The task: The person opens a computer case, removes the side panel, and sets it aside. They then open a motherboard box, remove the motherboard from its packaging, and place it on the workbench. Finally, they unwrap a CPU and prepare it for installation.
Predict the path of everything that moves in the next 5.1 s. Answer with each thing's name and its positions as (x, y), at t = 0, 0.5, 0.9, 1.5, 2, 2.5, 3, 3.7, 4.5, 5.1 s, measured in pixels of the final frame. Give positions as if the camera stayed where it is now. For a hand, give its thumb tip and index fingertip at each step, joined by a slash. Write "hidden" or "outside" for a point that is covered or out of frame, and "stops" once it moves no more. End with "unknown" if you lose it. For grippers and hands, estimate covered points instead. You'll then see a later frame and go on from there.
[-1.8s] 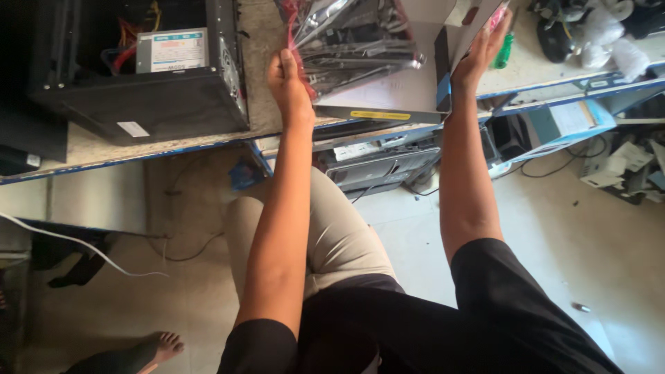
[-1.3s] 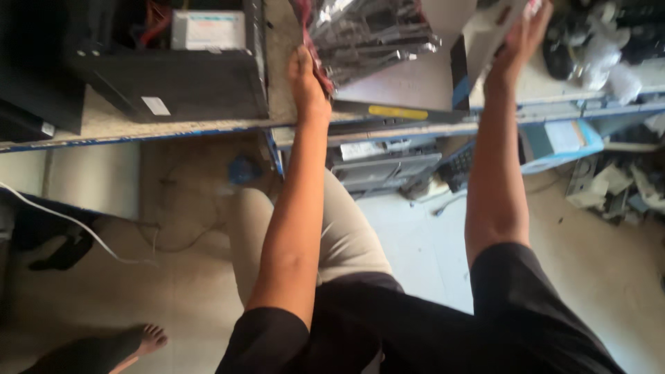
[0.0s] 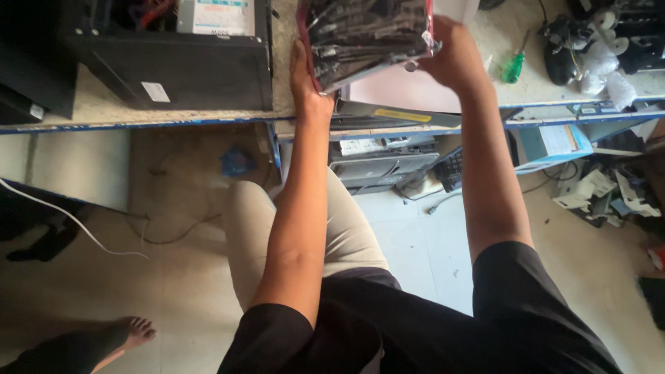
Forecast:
black motherboard on red foam: (366, 29) (368, 30) (373, 29) (390, 31) (395, 40) (396, 45) (398, 46) (393, 47) (393, 57) (394, 65)
clear anti-static bag: (366, 29) (368, 32) (373, 32) (390, 31) (395, 40) (396, 46) (398, 48) (393, 50) (393, 60) (394, 67)
metal I/O shield plate: (412, 66) (412, 66) (412, 66) (412, 66) (412, 66) (412, 66) (412, 66) (537, 54) stops
pink SATA cable in packet: (461, 47) (472, 33) (481, 22) (480, 34) (482, 33) (486, 31) (487, 31) hidden hidden hidden
left hand: (294, 36)/(310, 22) (294, 32)/(309, 17) (296, 34)/(312, 18) (319, 31)/(330, 20) (328, 32)/(339, 24) (333, 30)/(342, 21) (334, 31)/(345, 20) (330, 31)/(340, 20) (334, 35)/(337, 30) (341, 40)/(341, 41)
right hand: (405, 62)/(410, 35) (413, 51)/(407, 26) (493, 1)/(481, 3) (479, 29)/(479, 26) (479, 33)/(478, 32) (481, 33)/(478, 33) (483, 32)/(479, 32) (464, 73)/(472, 55) (533, 34)/(519, 48) unknown

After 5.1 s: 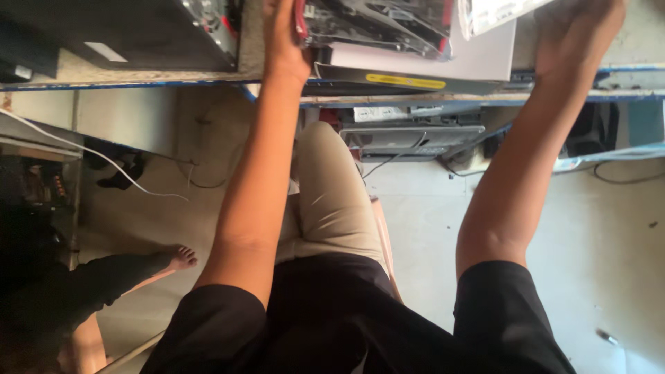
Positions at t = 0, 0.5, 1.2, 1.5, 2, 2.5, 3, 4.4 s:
black motherboard on red foam: (376, 15) (369, 14) (375, 10) (373, 15) (377, 18) (376, 19) (376, 19) outside
clear anti-static bag: (376, 18) (369, 17) (375, 12) (373, 19) (377, 21) (376, 22) (376, 22) outside
metal I/O shield plate: (499, 2) (480, 7) outside outside outside (489, 0) hidden outside

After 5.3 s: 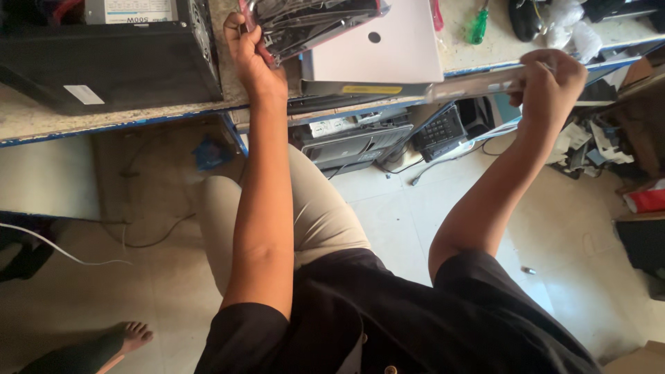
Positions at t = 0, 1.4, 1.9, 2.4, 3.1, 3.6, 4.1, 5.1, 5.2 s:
black motherboard on red foam: (310, 16) (314, 13) outside outside (302, 4) outside (317, 10) (313, 13) (310, 11)
clear anti-static bag: (310, 18) (314, 15) outside outside outside outside (317, 10) (307, 10) (304, 8)
cardboard motherboard box: (374, 47) (394, 39) outside outside hidden hidden hidden hidden hidden
metal I/O shield plate: (480, 83) (397, 26) outside outside hidden hidden hidden hidden hidden
left hand: (257, 30)/(240, 16) (257, 27)/(240, 15) (246, 15)/(234, 5) (261, 8)/outside (287, 4)/outside (295, 24)/outside (294, 10)/outside outside outside
right hand: (531, 66)/(522, 58) (392, 85)/(418, 27) (435, 52)/(452, 32) (522, 29)/(557, 5) unknown

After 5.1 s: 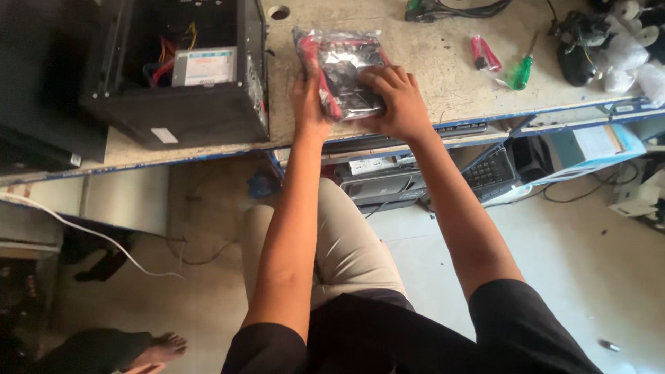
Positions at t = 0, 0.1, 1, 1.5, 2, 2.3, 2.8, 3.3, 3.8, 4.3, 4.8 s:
black motherboard on red foam: (346, 75) (344, 73) (373, 56) (382, 62) (386, 64) (384, 66) (380, 78) (399, 73) (390, 66) (386, 71) (359, 63)
clear anti-static bag: (341, 73) (340, 71) (366, 54) (362, 61) (367, 64) (370, 67) (369, 77) (376, 79) (377, 69) (370, 71) (432, 49)
left hand: (309, 59)/(316, 46) (314, 64)/(307, 49) (310, 67)/(299, 53) (306, 81)/(306, 60) (298, 76)/(312, 67) (336, 81)/(331, 70) (348, 78)/(330, 60) (348, 111)/(354, 90) (368, 94)/(368, 81) (352, 84)/(349, 67) (324, 71)/(323, 61)
right hand: (356, 121)/(363, 75) (362, 109)/(364, 68) (411, 78)/(415, 56) (421, 80)/(429, 57) (427, 72)/(435, 46) (448, 62)/(457, 39) (424, 58)/(416, 62) (453, 45)/(444, 53) (464, 42)/(432, 35) (448, 49)/(450, 56) (502, 48)/(490, 40)

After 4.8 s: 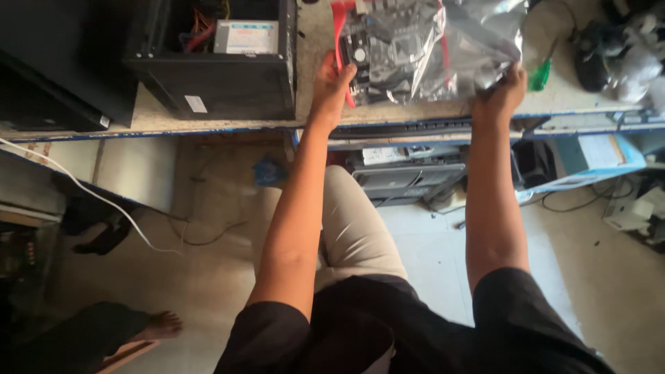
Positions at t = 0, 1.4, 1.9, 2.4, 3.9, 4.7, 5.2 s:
black motherboard on red foam: (393, 52) (380, 49) (381, 52) (388, 61) (392, 74) stops
clear anti-static bag: (457, 48) (214, 45) stops
left hand: (359, 57)/(358, 47) (356, 53)/(341, 32) (359, 66)/(348, 33) (359, 64)/(347, 29) (367, 82)/(364, 73) (349, 75)/(348, 73) (358, 72)/(356, 74)
right hand: (529, 49)/(518, 41) outside (419, 69)/(426, 58) (428, 66)/(435, 46) (434, 70)/(447, 73) (494, 80)/(495, 82) (606, 91)/outside

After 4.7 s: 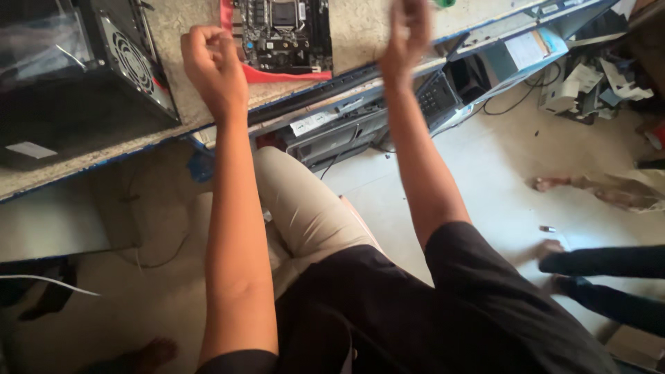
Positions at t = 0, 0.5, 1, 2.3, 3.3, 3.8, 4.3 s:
bubble-wrapped CPU: outside outside hidden (239, 31) (254, 31) stops
left hand: (227, 37)/(224, 35) (236, 30)/(234, 34) (239, 25)/(236, 31) (251, 38)/(241, 20) (256, 32)/(248, 11) (264, 36)/(255, 14) (255, 30)/(247, 12)

